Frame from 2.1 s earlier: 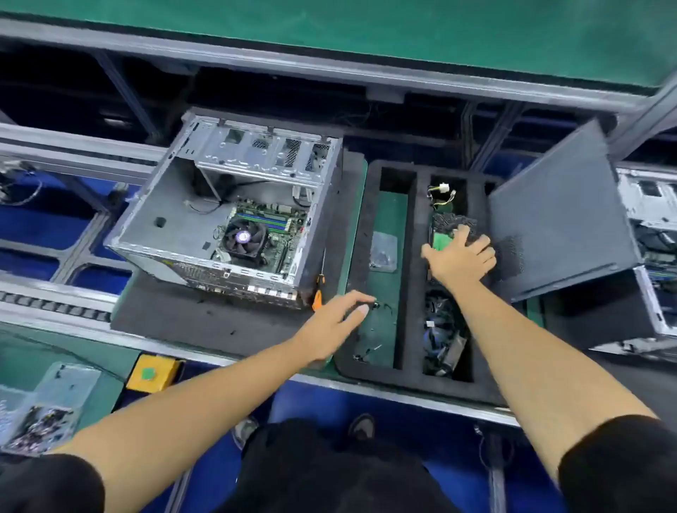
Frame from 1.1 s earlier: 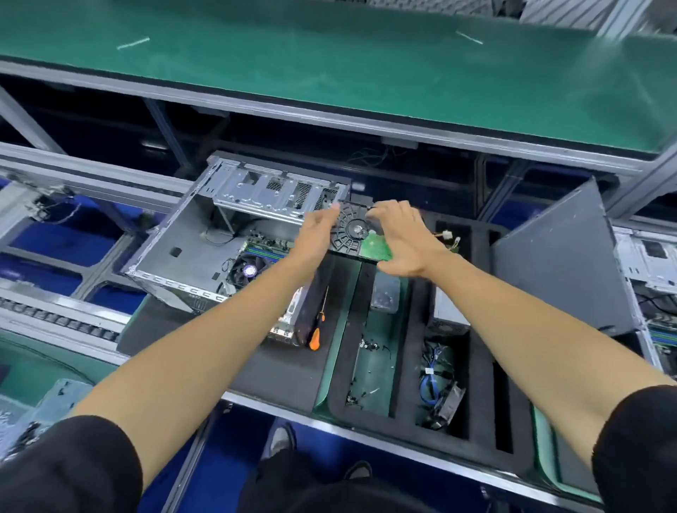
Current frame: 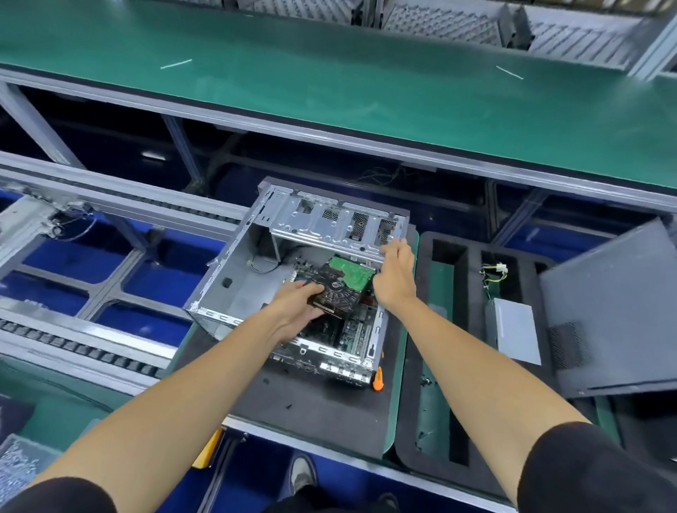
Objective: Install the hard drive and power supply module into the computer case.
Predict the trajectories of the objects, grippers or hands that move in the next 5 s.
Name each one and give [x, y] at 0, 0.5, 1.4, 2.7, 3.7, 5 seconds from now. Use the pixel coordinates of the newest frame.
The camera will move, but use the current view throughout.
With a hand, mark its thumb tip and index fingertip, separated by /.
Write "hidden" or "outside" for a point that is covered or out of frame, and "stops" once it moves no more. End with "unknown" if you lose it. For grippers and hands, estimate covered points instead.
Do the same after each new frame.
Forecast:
black hard drive with green circuit board: [342, 286] [338, 289] [333, 286] [357, 281] [359, 268] [357, 238]
left hand: [325, 292]/[324, 291] [321, 282]/[318, 284] [325, 266]/[326, 264] [347, 259]/[342, 262] [355, 273]/[343, 272] [418, 268]/[410, 252]
right hand: [389, 280]/[383, 248] [380, 272]/[360, 253] [345, 287]/[352, 286] [351, 304]/[352, 299] [353, 280]/[353, 279] [464, 279]/[466, 273]

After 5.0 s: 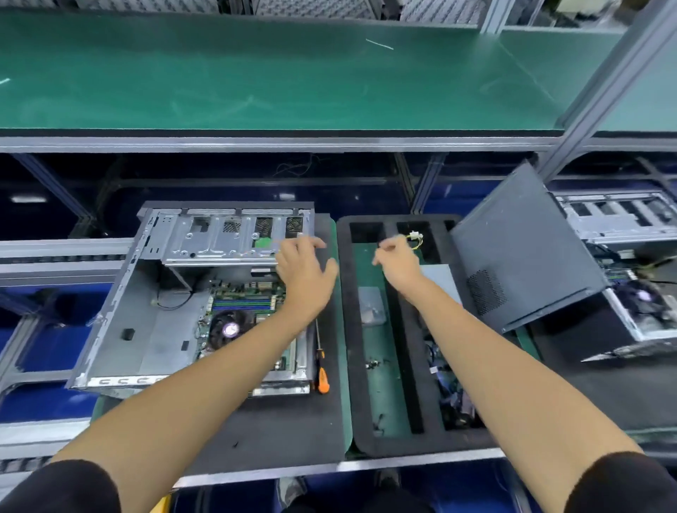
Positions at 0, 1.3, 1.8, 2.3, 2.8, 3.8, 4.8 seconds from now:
silver power supply module: [442, 285] [471, 255] [340, 175] [161, 260] [109, 282] [136, 331] [152, 330]
left hand: [330, 261]/[318, 247] [438, 276]/[405, 236] [329, 216]/[277, 130] [157, 283]/[130, 191] [107, 334]/[97, 246] [99, 375]/[134, 297] [186, 302]/[171, 281]
right hand: [378, 260]/[380, 252] [452, 258]/[463, 198] [307, 154]/[321, 70] [133, 246]/[172, 166] [119, 270]/[158, 236] [162, 321]/[179, 300] [202, 294]/[197, 288]

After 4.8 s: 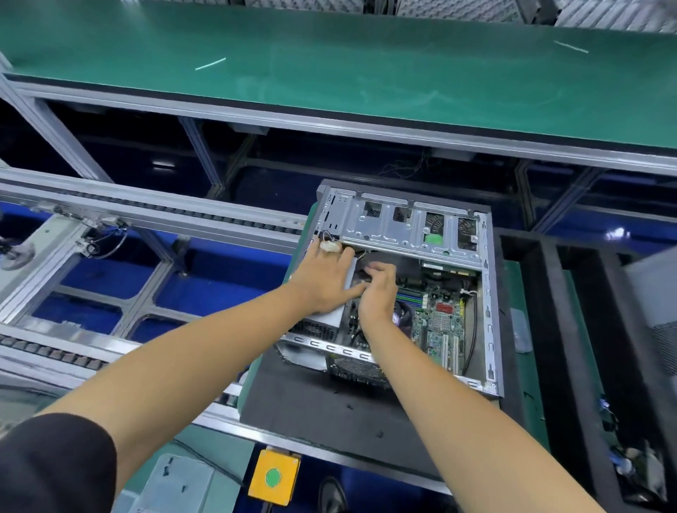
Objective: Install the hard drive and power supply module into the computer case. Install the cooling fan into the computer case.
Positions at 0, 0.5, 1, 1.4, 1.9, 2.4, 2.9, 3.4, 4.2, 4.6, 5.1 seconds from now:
silver power supply module: [329, 299] [328, 306] [329, 312] [323, 314] [321, 319] [319, 312] stops
black square cooling fan: [650, 472] [650, 472] [650, 472] [650, 472] [650, 472] [650, 472] [650, 472] [650, 472] [668, 393] [656, 251] [442, 206]
left hand: [363, 280]/[346, 257] [358, 269]/[352, 255] [353, 265]/[348, 258] [347, 262]/[344, 250] [347, 274]/[337, 281] [355, 270]/[349, 276] [516, 291]/[508, 282] [575, 372]/[563, 356] [596, 384]/[582, 357] [666, 295]/[627, 258] [421, 224]/[423, 201]
right hand: [373, 276]/[367, 269] [375, 283]/[368, 279] [379, 280]/[364, 277] [372, 282]/[358, 281] [373, 285]/[357, 284] [372, 277]/[361, 275] [542, 290]/[529, 280] [623, 426]/[627, 400] [657, 346]/[653, 343] [643, 220]/[659, 230] [480, 250]/[462, 241]

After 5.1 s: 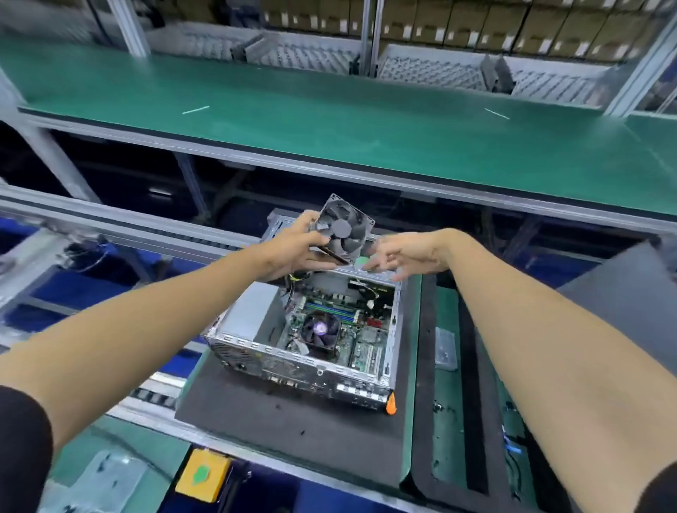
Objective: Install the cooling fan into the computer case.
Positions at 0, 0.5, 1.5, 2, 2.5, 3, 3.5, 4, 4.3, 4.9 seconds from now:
black square cooling fan: [342, 228] [295, 285] [301, 320] [309, 325] [298, 345] [290, 347] [294, 346] [294, 346] [294, 346] hidden
left hand: [329, 242]/[334, 225] [289, 290]/[292, 269] [287, 333]/[311, 301] [304, 320]/[296, 318] [295, 350]/[298, 350] [298, 346]/[288, 345] [317, 340]/[310, 340] [326, 354]/[322, 351] [339, 356]/[332, 340] [343, 350]/[341, 345]
right hand: [379, 266]/[370, 260] [349, 302]/[349, 298] [351, 312]/[348, 318] [360, 322]/[354, 325] [347, 352]/[341, 356] [344, 355]/[336, 359] [341, 353]/[331, 359] [343, 351]/[330, 359] [358, 339]/[339, 357] [342, 322]/[335, 328]

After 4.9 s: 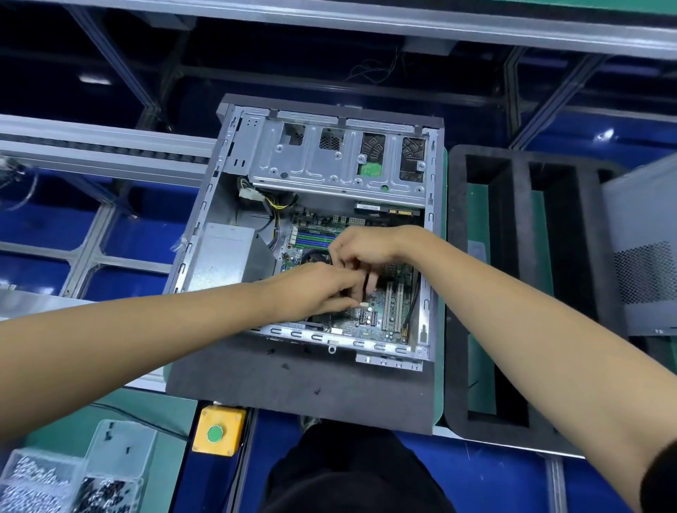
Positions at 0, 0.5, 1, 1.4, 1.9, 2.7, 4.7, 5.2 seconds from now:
left hand: [358, 305]/[354, 299] [357, 324]/[350, 311] [353, 325]/[349, 310] [349, 322]/[348, 305] [348, 324]/[348, 305] [348, 310]/[351, 302] [351, 316]/[340, 310] [355, 311]/[348, 307]
right hand: [351, 261]/[342, 272] [347, 238]/[332, 247] [346, 234]/[331, 243] [347, 235]/[331, 244] [348, 235]/[331, 244] [346, 238]/[332, 243] stops

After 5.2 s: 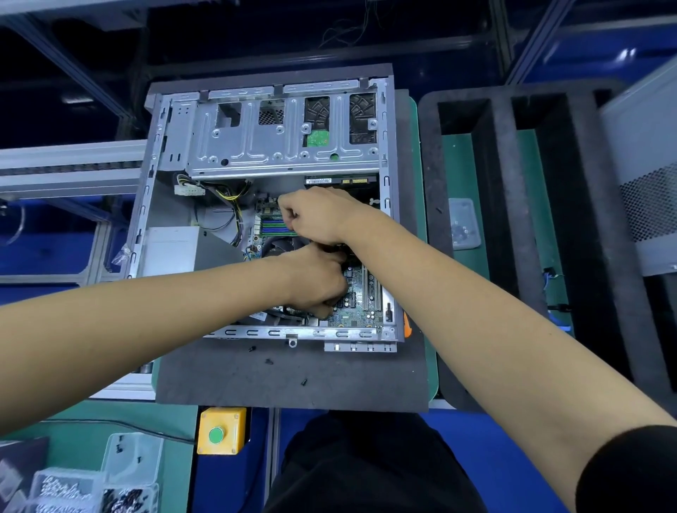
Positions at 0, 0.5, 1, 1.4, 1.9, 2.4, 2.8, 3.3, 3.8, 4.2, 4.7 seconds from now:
left hand: [328, 296]/[322, 292] [327, 312]/[324, 297] [323, 303]/[314, 297] [327, 312]/[322, 298] [324, 296]/[335, 278] [325, 302]/[335, 278] [330, 309]/[332, 291] [328, 314]/[328, 295] [326, 303]/[320, 294] [330, 306]/[322, 296] [332, 312]/[327, 298]

